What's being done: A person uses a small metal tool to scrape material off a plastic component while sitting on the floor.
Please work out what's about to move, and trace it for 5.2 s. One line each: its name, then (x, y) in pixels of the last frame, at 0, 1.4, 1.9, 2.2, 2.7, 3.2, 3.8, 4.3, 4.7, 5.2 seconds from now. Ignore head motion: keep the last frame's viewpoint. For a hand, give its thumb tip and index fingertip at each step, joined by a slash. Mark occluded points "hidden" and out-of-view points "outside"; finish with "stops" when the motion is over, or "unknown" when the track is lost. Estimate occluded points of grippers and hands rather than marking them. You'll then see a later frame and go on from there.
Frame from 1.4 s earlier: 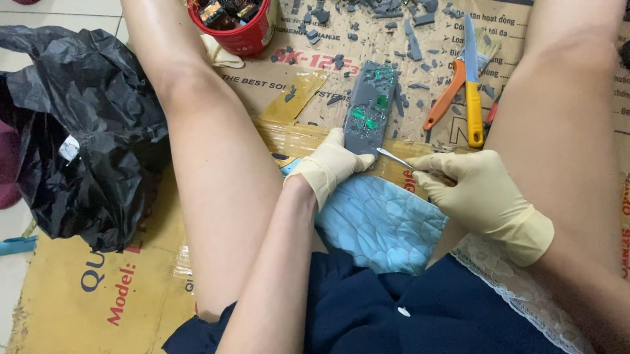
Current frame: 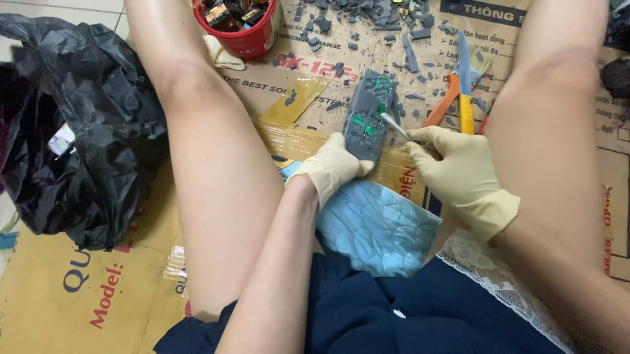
small flathead screwdriver: (412, 142) (377, 131) (372, 132) (371, 137) (367, 133) (366, 134) (397, 133) (401, 138) (414, 148) (415, 164)
left hand: (369, 169)/(348, 151) (372, 169)/(352, 149) (371, 166)/(350, 148) (371, 168)/(352, 153) (374, 166)/(356, 150) (371, 168)/(357, 148) (375, 165)/(355, 146) (376, 168)/(357, 148) (382, 168)/(357, 150) (369, 164)/(355, 145)
right hand: (411, 150)/(408, 139) (352, 140)/(367, 144) (369, 149)/(377, 139) (379, 147)/(388, 143) (381, 144)/(385, 136) (378, 141)/(383, 136) (391, 139)/(388, 144) (411, 152)/(390, 126) (423, 155)/(412, 143) (424, 174)/(416, 162)

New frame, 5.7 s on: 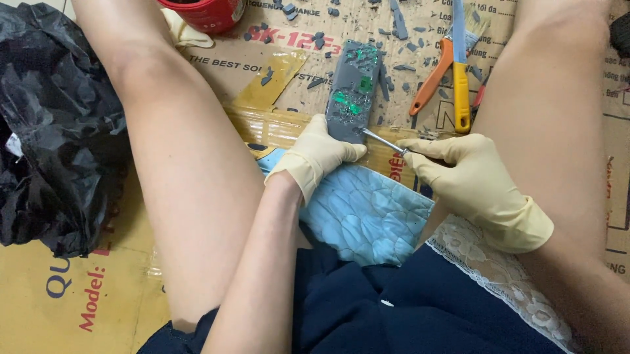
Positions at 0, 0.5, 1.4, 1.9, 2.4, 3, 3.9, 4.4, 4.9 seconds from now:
small flathead screwdriver: (406, 152) (408, 143) (405, 151) (406, 156) (402, 154) (395, 158) (405, 136) (404, 155) (403, 144)
left hand: (360, 153)/(342, 130) (360, 154)/(340, 131) (360, 141)/(339, 134) (374, 153)/(341, 139) (370, 155)/(339, 140) (367, 157)/(335, 137) (372, 157)/(339, 138) (360, 152)/(342, 136) (359, 155)/(337, 135)
right hand: (414, 163)/(404, 148) (415, 155)/(403, 137) (414, 161)/(404, 142) (424, 165)/(409, 148) (410, 165)/(402, 146) (406, 165)/(401, 155) (409, 146)/(405, 126) (414, 166)/(406, 148) (412, 156)/(402, 138)

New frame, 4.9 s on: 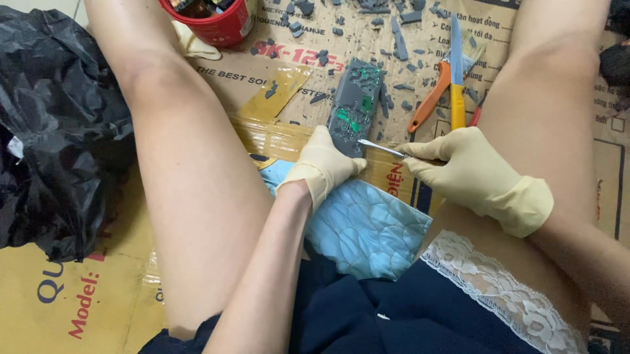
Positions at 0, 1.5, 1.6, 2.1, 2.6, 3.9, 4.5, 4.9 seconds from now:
small flathead screwdriver: (404, 155) (405, 171) (405, 170) (405, 175) (400, 170) (400, 172) (406, 153) (399, 158)
left hand: (360, 165)/(339, 144) (361, 165)/(340, 145) (360, 165)/(338, 146) (362, 163)/(341, 147) (362, 163)/(342, 146) (368, 170)/(340, 150) (354, 163)/(336, 140) (352, 152)/(311, 129)
right hand: (412, 168)/(403, 150) (415, 181)/(408, 169) (409, 176)/(399, 177) (413, 186)/(406, 168) (405, 179)/(397, 175) (404, 183)/(402, 166) (411, 165)/(406, 145) (407, 171)/(399, 152)

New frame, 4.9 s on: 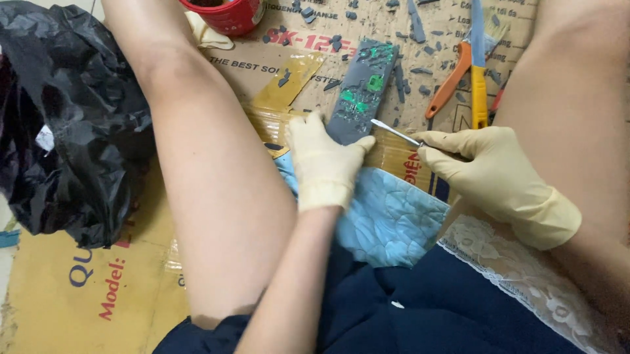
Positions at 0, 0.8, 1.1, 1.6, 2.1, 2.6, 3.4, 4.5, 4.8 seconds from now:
small flathead screwdriver: (418, 145) (389, 129) (380, 136) (377, 139) (383, 139) (376, 134) (419, 92) (427, 82) (422, 83)
left hand: (368, 139)/(324, 116) (362, 147)/(334, 121) (367, 147)/(335, 125) (368, 144)/(342, 133) (367, 144)/(343, 132) (366, 141)/(338, 124) (352, 110)/(329, 104) (328, 109)/(329, 107) (334, 107)/(333, 109)
right hand: (427, 159)/(419, 138) (399, 136)/(391, 119) (378, 146)/(377, 129) (372, 145)/(371, 140) (377, 149)/(379, 130) (369, 144)/(371, 128) (425, 101)/(418, 82) (427, 92)/(423, 73) (421, 93)/(420, 74)

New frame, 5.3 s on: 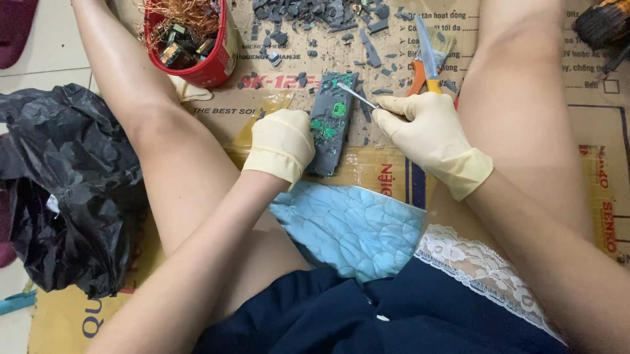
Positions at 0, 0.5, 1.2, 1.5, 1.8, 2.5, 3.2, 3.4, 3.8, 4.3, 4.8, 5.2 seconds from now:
small flathead screwdriver: (376, 108) (375, 109) (370, 114) (374, 114) (376, 103) (376, 110) (367, 100) (350, 136) (363, 126) (352, 124) (361, 119) (350, 144)
left hand: (301, 134)/(298, 136) (299, 132)/(297, 132) (282, 87)/(280, 65) (293, 112)/(269, 65) (295, 124)/(277, 102) (319, 167)/(272, 139) (306, 137)/(290, 117) (341, 158)/(300, 133) (342, 158)/(309, 148) (354, 176)/(312, 149) (363, 171)/(321, 146) (353, 152)/(324, 138)
right hand: (376, 117)/(375, 100) (374, 118)/(374, 102) (376, 113)/(382, 128) (366, 128)/(386, 129) (375, 109)/(380, 124) (379, 110)/(386, 127) (374, 94)/(371, 125) (352, 134)/(346, 160) (364, 125)/(375, 150) (357, 135)/(362, 143) (367, 122)/(367, 139) (353, 147)/(352, 147)

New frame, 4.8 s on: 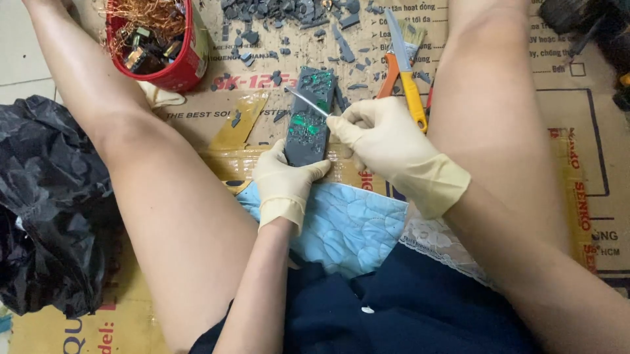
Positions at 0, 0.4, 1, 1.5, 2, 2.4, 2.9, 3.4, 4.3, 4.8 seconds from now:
small flathead screwdriver: (330, 117) (320, 143) (311, 142) (332, 138) (337, 148) (320, 145) (312, 141) (314, 140) (313, 131) (312, 117)
left hand: (337, 169)/(294, 145) (326, 150)/(297, 138) (320, 145)/(299, 137) (318, 158)/(301, 145) (323, 159)/(292, 150) (319, 157)/(293, 146) (317, 159)/(289, 142) (316, 161)/(286, 142) (321, 158)/(293, 146) (320, 163)/(294, 152)
right hand: (336, 119)/(337, 137) (322, 146)/(322, 146) (309, 145)/(307, 152) (333, 147)/(333, 145) (331, 160)/(338, 151) (321, 151)/(320, 145) (314, 145)/(315, 150) (314, 143)/(317, 144) (309, 137)/(314, 139) (308, 125)/(312, 121)

